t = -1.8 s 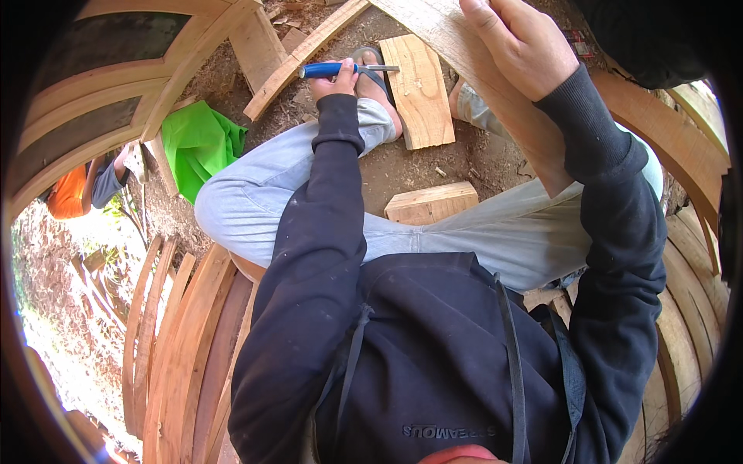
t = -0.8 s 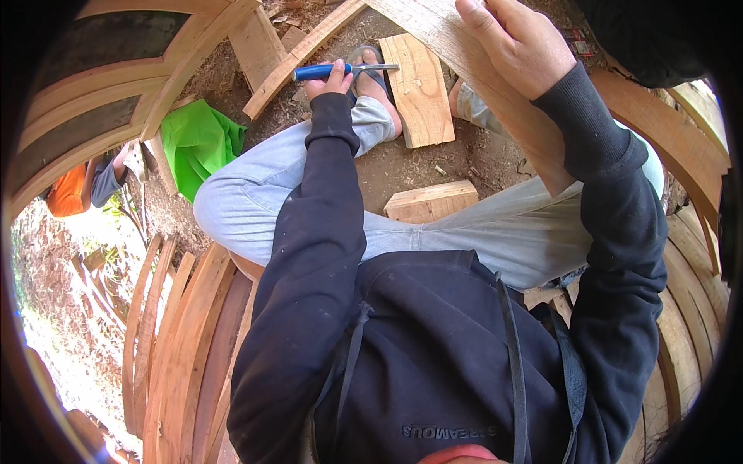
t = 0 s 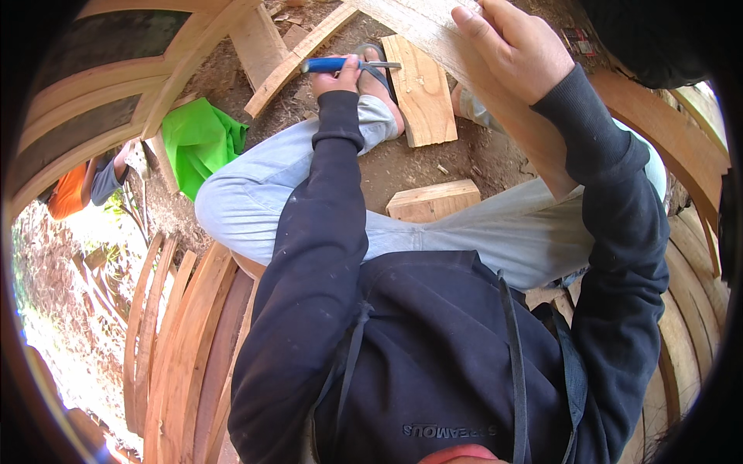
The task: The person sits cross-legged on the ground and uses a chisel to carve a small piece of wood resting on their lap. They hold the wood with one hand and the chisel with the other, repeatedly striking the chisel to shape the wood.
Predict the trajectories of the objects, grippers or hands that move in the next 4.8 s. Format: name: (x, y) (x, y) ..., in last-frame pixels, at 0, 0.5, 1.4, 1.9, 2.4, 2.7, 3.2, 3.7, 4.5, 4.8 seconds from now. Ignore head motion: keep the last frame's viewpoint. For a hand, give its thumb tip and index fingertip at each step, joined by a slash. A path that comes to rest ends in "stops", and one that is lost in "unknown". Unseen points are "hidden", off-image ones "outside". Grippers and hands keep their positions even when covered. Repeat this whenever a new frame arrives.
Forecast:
blue-handled chisel: (345, 64) hidden hidden hidden (345, 64) (352, 59) (360, 41) (355, 53) (371, 51) (359, 57)
curved pale wooden plank: (460, 52) (418, 48) (365, 42) (421, 39) (547, 26) (510, 15) (502, 21) (503, 26) (436, 25) (396, 27)
left hand: (353, 56)/(338, 56) (389, 45)/(377, 42) (401, 43)/(389, 37) (404, 50)/(388, 46) (354, 55)/(339, 55) (360, 50)/(344, 52) (376, 34)/(360, 33) (365, 46)/(352, 48) (385, 50)/(374, 49) (405, 40)/(396, 28)
right hand: (466, 14)/(491, 35) (445, 12)/(454, 30) (454, 21)/(465, 48) (468, 29)/(475, 40) outside outside outside outside (464, 0)/(481, 22) (441, 18)/(467, 37)

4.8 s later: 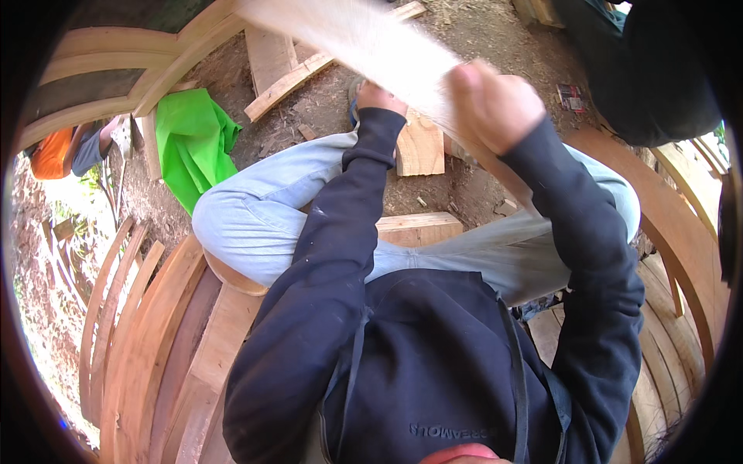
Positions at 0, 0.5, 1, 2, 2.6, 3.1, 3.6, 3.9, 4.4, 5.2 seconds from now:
blue-handled chisel: (360, 84) (341, 89) (355, 74) (353, 92) (360, 91) (367, 91) (363, 89) (352, 97) (352, 99) hidden
curved pale wooden plank: (412, 72) (474, 67) (460, 83) (464, 94) (411, 74) (423, 82) (483, 106) (481, 111) (480, 111) (409, 107)
left hand: (408, 77)/(401, 63) (344, 80)/(332, 82) (367, 69)/(356, 69) (362, 86)/(350, 85) (399, 90)/(392, 72) (383, 89)/(375, 78) (373, 88)/(357, 81) (360, 92)/(346, 87) (361, 93)/(345, 89) (394, 91)/(384, 87)
right hand: (455, 72)/(472, 91) (503, 39)/(489, 57) (493, 59)/(491, 69) (492, 54)/(491, 77) (460, 82)/(461, 103) (462, 58)/(465, 73) (512, 35)/(485, 63) (511, 42)/(485, 71) (513, 49)/(489, 78) (433, 91)/(455, 104)

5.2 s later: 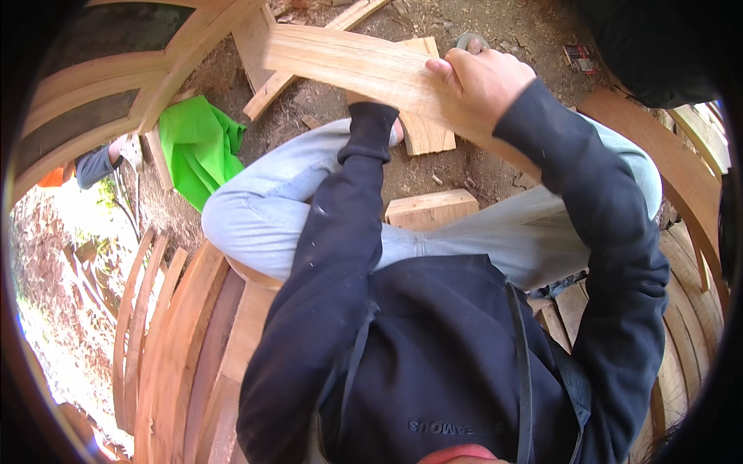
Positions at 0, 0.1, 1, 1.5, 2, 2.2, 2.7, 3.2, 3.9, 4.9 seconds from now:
blue-handled chisel: hidden hidden (356, 77) (352, 79) (357, 75) (361, 77) (371, 79) (381, 83) (355, 84) (357, 83)
curved pale wooden plank: (404, 81) (361, 66) (493, 68) (485, 67) (456, 65) (413, 67) (412, 76) (495, 65) (479, 64) (469, 69)
left hand: (394, 68)/(382, 64) (396, 68)/(385, 64) (370, 69)/(354, 66) (362, 71)/(348, 70) (368, 68)/(355, 65) (379, 64)/(367, 56) (374, 65)/(367, 54) (393, 77)/(377, 75) (363, 80)/(350, 74) (365, 79)/(357, 78)
right hand: (427, 61)/(454, 73) (435, 52)/(449, 72) (540, 17)/(512, 49) (536, 20)/(510, 52) (507, 33)/(492, 53) (488, 47)/(478, 62) (449, 58)/(471, 76) (522, 9)/(518, 46) (513, 18)/(520, 49) (506, 38)/(518, 61)

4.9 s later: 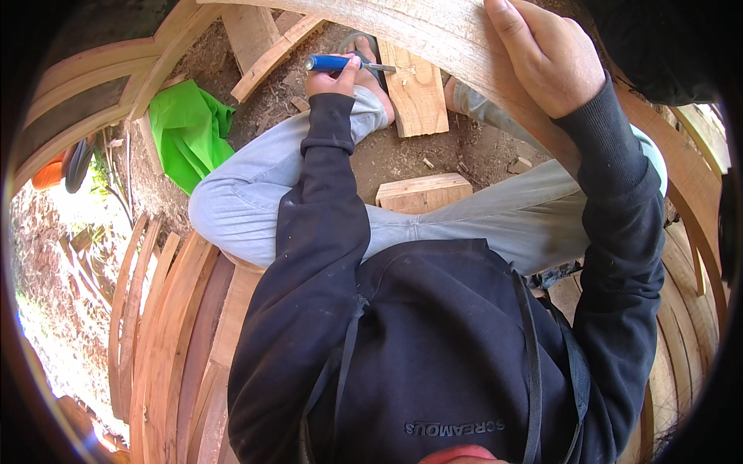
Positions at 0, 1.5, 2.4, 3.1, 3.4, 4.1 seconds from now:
curved pale wooden plank: (455, 44) (390, 38) (461, 41) (454, 45) (449, 45) (415, 50)
left hand: (356, 59)/(348, 59) (363, 55)/(353, 44) (354, 57)/(338, 50) (359, 58)/(347, 56) (360, 57)/(349, 56) (377, 63)/(361, 53)
right hand: (495, 11)/(510, 37) (459, 26)/(473, 46) outside/(494, 27) (487, 4)/(493, 32) (483, 7)/(490, 36) (454, 32)/(466, 44)

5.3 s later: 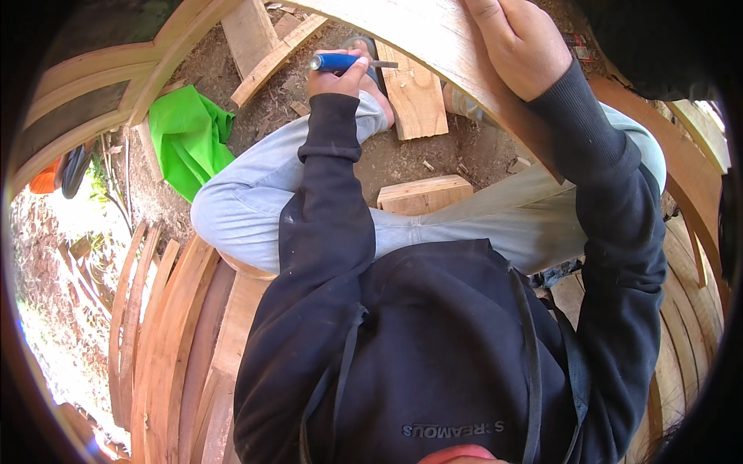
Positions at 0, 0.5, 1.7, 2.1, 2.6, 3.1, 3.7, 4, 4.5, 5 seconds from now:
blue-handled chisel: (351, 63) (350, 75) (344, 77) (341, 80) (337, 83) (334, 86) (337, 58) (345, 51) (352, 46) (357, 37)
curved pale wooden plank: (447, 44) (409, 48) (394, 57) (353, 74) (329, 67) (479, 44) (484, 46) (487, 46) (484, 51) (478, 53)
left hand: (364, 64)/(345, 58) (362, 71)/(349, 65) (364, 69)/(346, 58) (391, 70)/(376, 52) (394, 62)/(375, 38) (337, 76)/(329, 78) (343, 54)/(326, 49) (360, 41)/(345, 49) (371, 36)/(348, 46) (372, 31)/(354, 37)
right hand: outside/(466, 20) (456, 1)/(464, 34) (445, 20)/(456, 41) (445, 48)/(464, 71) (419, 39)/(443, 61) outside/(468, 22) outside/(475, 27) outside/(475, 21) outside/(476, 29) outside/(478, 34)

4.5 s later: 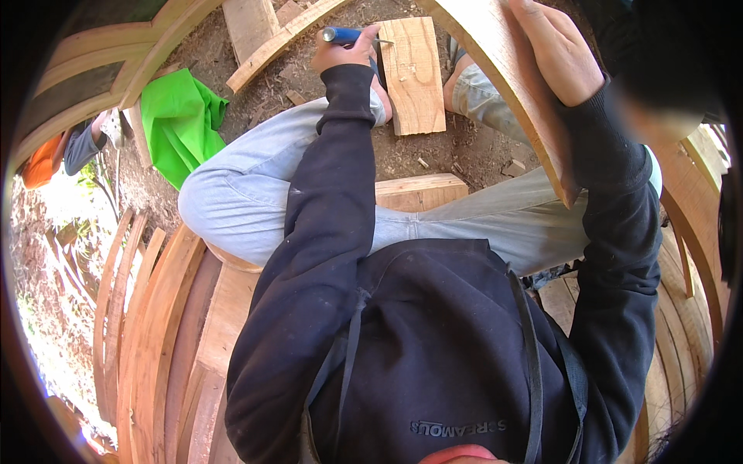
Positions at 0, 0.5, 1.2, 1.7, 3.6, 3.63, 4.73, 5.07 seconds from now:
blue-handled chisel: (355, 37) (361, 28) (360, 30) (359, 31) (360, 24) (361, 24) (389, 22) hidden
curved pale wooden plank: (497, 52) (491, 54) (484, 55) (472, 56) (506, 45) (506, 46) (464, 44) (401, 25)
left hand: (377, 27)/(351, 36) (377, 23)/(358, 28) (371, 23)/(360, 33) (378, 24)/(362, 31) (380, 21)/(355, 28) (382, 23)/(355, 29) (407, 17)/(388, 12) (411, 13)/outside
right hand: outside/(490, 30) outside/(492, 35) outside/(490, 36) (491, 6)/(479, 37) outside/(494, 1) outside/(494, 1) outside/(474, 20) (460, 11)/(474, 35)

